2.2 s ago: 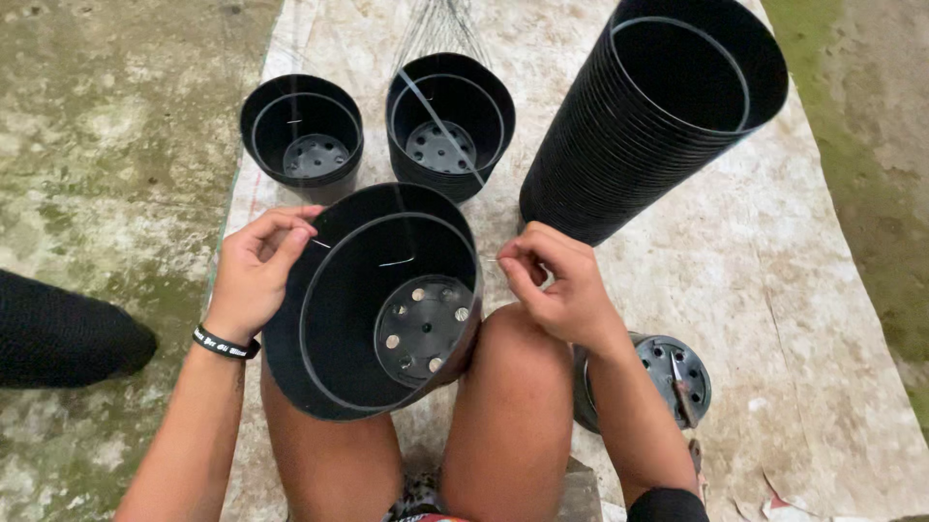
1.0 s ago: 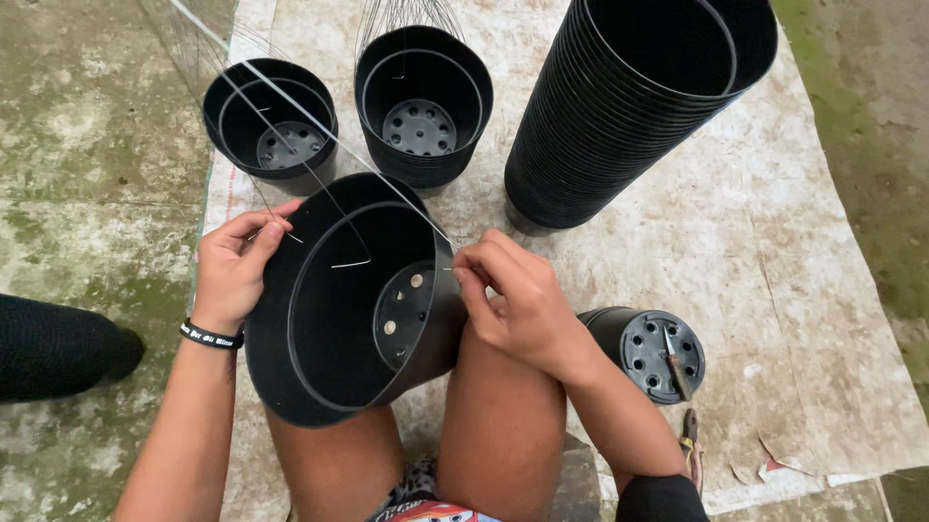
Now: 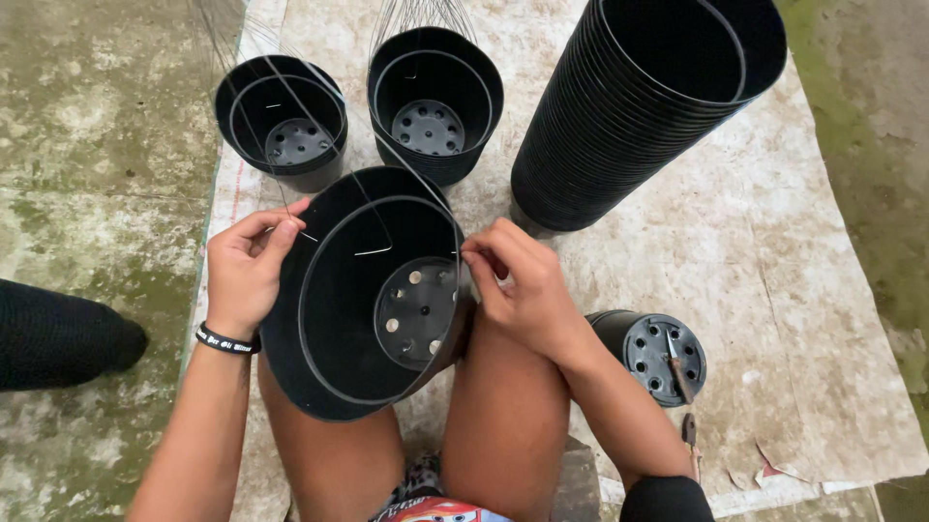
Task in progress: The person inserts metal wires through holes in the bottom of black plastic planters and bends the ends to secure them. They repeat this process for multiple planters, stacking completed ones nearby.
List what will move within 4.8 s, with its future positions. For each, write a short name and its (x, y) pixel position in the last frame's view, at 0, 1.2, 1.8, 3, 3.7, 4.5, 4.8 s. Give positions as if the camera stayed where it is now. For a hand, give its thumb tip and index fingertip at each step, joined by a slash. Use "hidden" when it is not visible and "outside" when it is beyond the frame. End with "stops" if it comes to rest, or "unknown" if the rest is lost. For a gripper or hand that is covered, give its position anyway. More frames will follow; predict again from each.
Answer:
black plastic planter: (366, 291) (393, 280) (398, 276) (399, 267) (387, 247) (391, 265) (389, 265)
three-strand wire hanger: (312, 109) (435, 113) (428, 84) (453, 70) (347, 86) (373, 84) (372, 88)
left hand: (291, 223)/(299, 221) (326, 255)/(329, 254) (337, 245)/(337, 250) (315, 232)/(317, 227) (286, 211)/(283, 208) (358, 215)/(357, 209) (356, 215)/(353, 208)
right hand: (470, 255)/(470, 250) (482, 195)/(484, 202) (456, 229)/(474, 207) (453, 210)/(492, 179) (369, 279)/(372, 252) (425, 270)/(424, 251) (423, 269)/(422, 247)

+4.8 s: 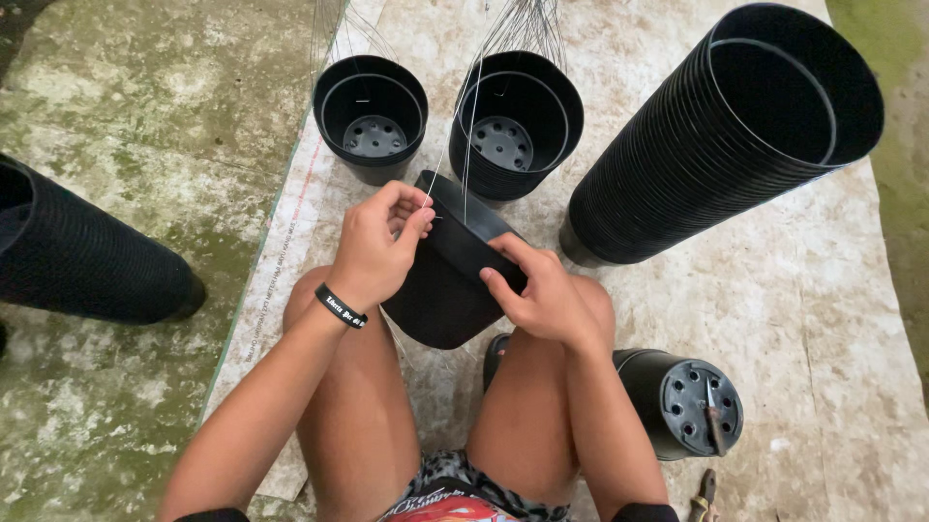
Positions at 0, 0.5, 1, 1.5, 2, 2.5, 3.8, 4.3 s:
black plastic planter: (451, 264) (451, 264) (451, 265) (472, 252) (465, 262) stops
three-strand wire hanger: (469, 99) (466, 98) (469, 94) (458, 105) (440, 132) (432, 140) (470, 140) (430, 164)
left hand: (430, 212)/(427, 205) (430, 211)/(427, 208) (431, 213)/(427, 207) (434, 245)/(438, 206) (441, 329)/(433, 311) (436, 337)/(431, 326) (455, 330)/(461, 319) (448, 333)/(444, 325)
right hand: (483, 274)/(485, 252) (482, 272)/(484, 253) (481, 275)/(485, 255) (489, 295)/(488, 272) (472, 329)/(470, 299) (441, 290)/(440, 291) (480, 277)/(473, 285) (462, 314)/(456, 310)

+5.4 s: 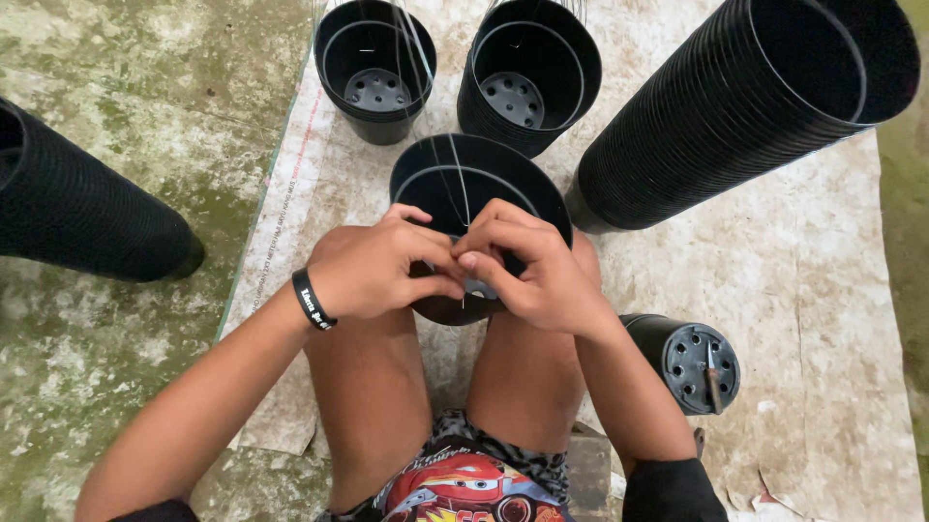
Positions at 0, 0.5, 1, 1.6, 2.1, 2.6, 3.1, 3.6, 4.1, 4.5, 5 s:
black plastic planter: (478, 225) (482, 226) (512, 170) (505, 145) (487, 142) (454, 216) (513, 305) (472, 208) (475, 221) stops
three-strand wire hanger: (436, 109) (405, 123) (411, 73) (392, 51) (363, 46) (533, 14) (585, 27) (564, 66) (567, 97) (578, 105) (556, 87)
left hand: (453, 294)/(459, 296) (460, 303)/(454, 300) (455, 230)/(449, 222) (422, 186)/(424, 191) (397, 179)/(392, 187) (380, 137)/(377, 83) (398, 208)/(406, 203) (477, 217)/(472, 211) (484, 258)/(485, 244) (489, 248)/(485, 244) (490, 257)/(491, 254)
right hand: (464, 266)/(457, 250) (496, 320)/(502, 313) (473, 262)/(484, 262) (455, 224)/(452, 224) (429, 218)/(430, 210) (523, 284)/(543, 278) (630, 268)/(614, 227) (530, 192)/(528, 166) (507, 209)/(501, 211) (512, 208)/(506, 216) (503, 198)/(495, 205)

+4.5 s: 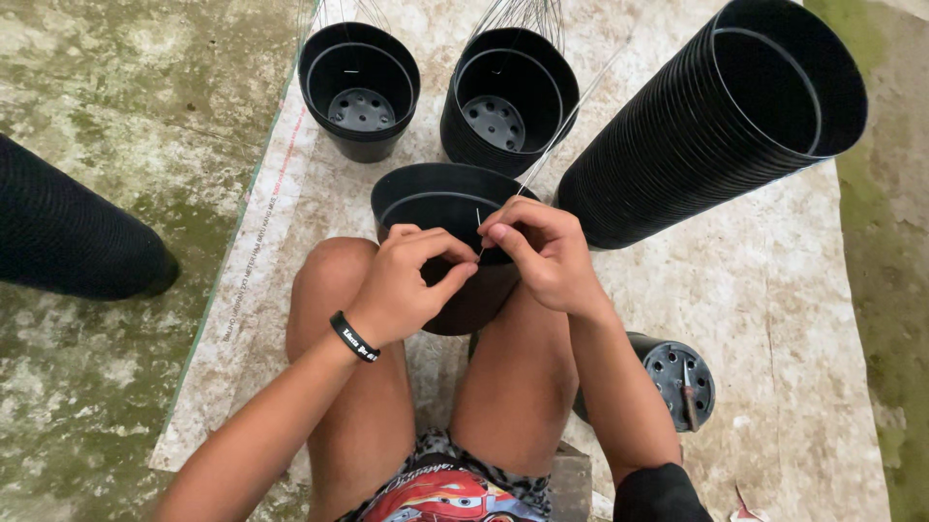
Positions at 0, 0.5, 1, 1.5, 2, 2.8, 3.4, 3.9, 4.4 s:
black plastic planter: (457, 244) (456, 243) (453, 246) (458, 244) (483, 191) (467, 160) (447, 174) (418, 283) (445, 297)
three-strand wire hanger: (559, 130) (537, 112) (534, 120) (532, 118) (564, 91) (439, 137) (375, 153) (361, 138) (423, 120)
left hand: (472, 268)/(468, 264) (473, 276)/(474, 274) (458, 267)/(463, 251) (464, 291)/(464, 282) (447, 217)/(443, 211) (396, 179)/(394, 186) (366, 143)/(368, 132) (418, 193)/(426, 189) (416, 69)/(441, 82)
right hand: (495, 229)/(489, 236) (486, 218)/(478, 225) (479, 214)/(473, 223) (512, 305)/(499, 278) (479, 271)/(489, 260) (429, 228)/(427, 229) (411, 308)/(389, 278) (511, 345)/(499, 316) (489, 374)/(477, 350)

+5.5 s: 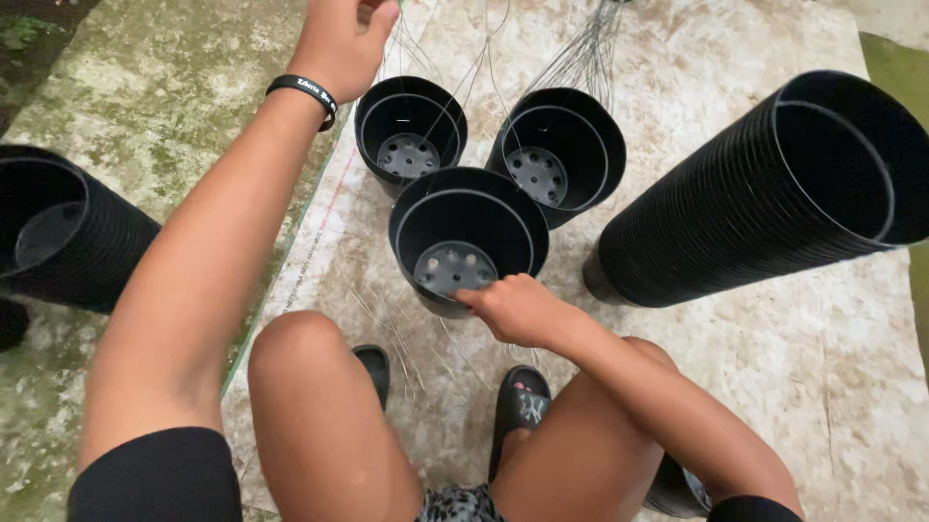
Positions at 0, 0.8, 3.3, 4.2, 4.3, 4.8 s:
black plastic planter: (467, 241) (426, 126) (419, 142) (410, 128) stops
three-strand wire hanger: hidden (429, 36) hidden (409, 53) stops
three-strand wire hanger: hidden hidden (449, 327) (548, 254) (547, 257) (513, 259)
right hand: (483, 314)/(455, 296) (430, 214)/(404, 189) (459, 360)/(462, 354) (559, 261)/(552, 255) (553, 259)/(551, 251) (513, 269)/(513, 262)

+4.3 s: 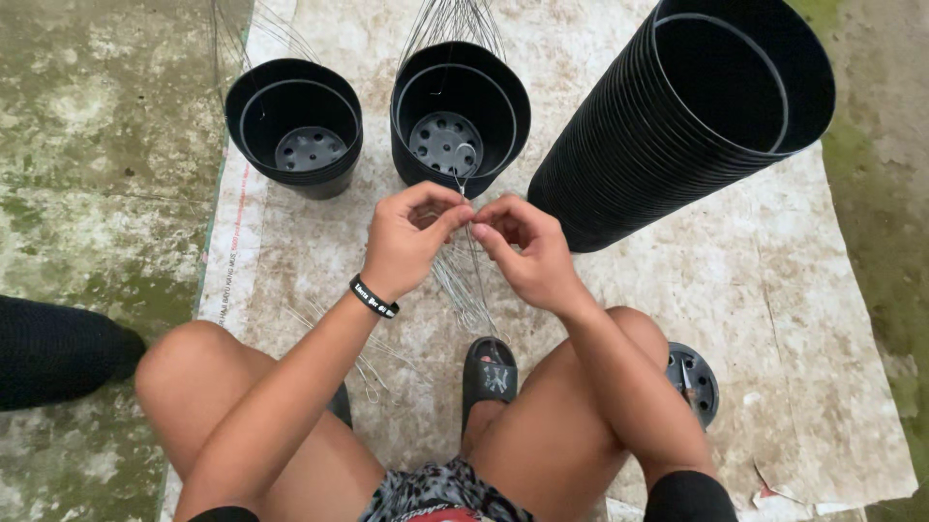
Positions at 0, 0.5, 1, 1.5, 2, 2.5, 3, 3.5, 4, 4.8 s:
three-strand wire hanger: (470, 232) (439, 240) (455, 244) (452, 245) (451, 242) (446, 245) (445, 246) (445, 254) (437, 252) (447, 240)
left hand: (465, 213)/(463, 208) (435, 231)/(436, 226) (447, 251)/(449, 244) (444, 249)/(444, 245) (433, 252)/(426, 251) (442, 243)/(443, 241) (433, 240)/(429, 240) (434, 253)/(444, 251) (441, 254)/(448, 244) (436, 249)/(444, 235)
right hand: (476, 234)/(473, 226) (440, 252)/(440, 243) (455, 242)/(458, 237) (452, 243)/(454, 241) (453, 248)/(461, 250) (447, 256)/(454, 244) (451, 257)/(450, 243) (451, 266)/(453, 260) (449, 262)/(458, 251) (448, 249)/(454, 235)

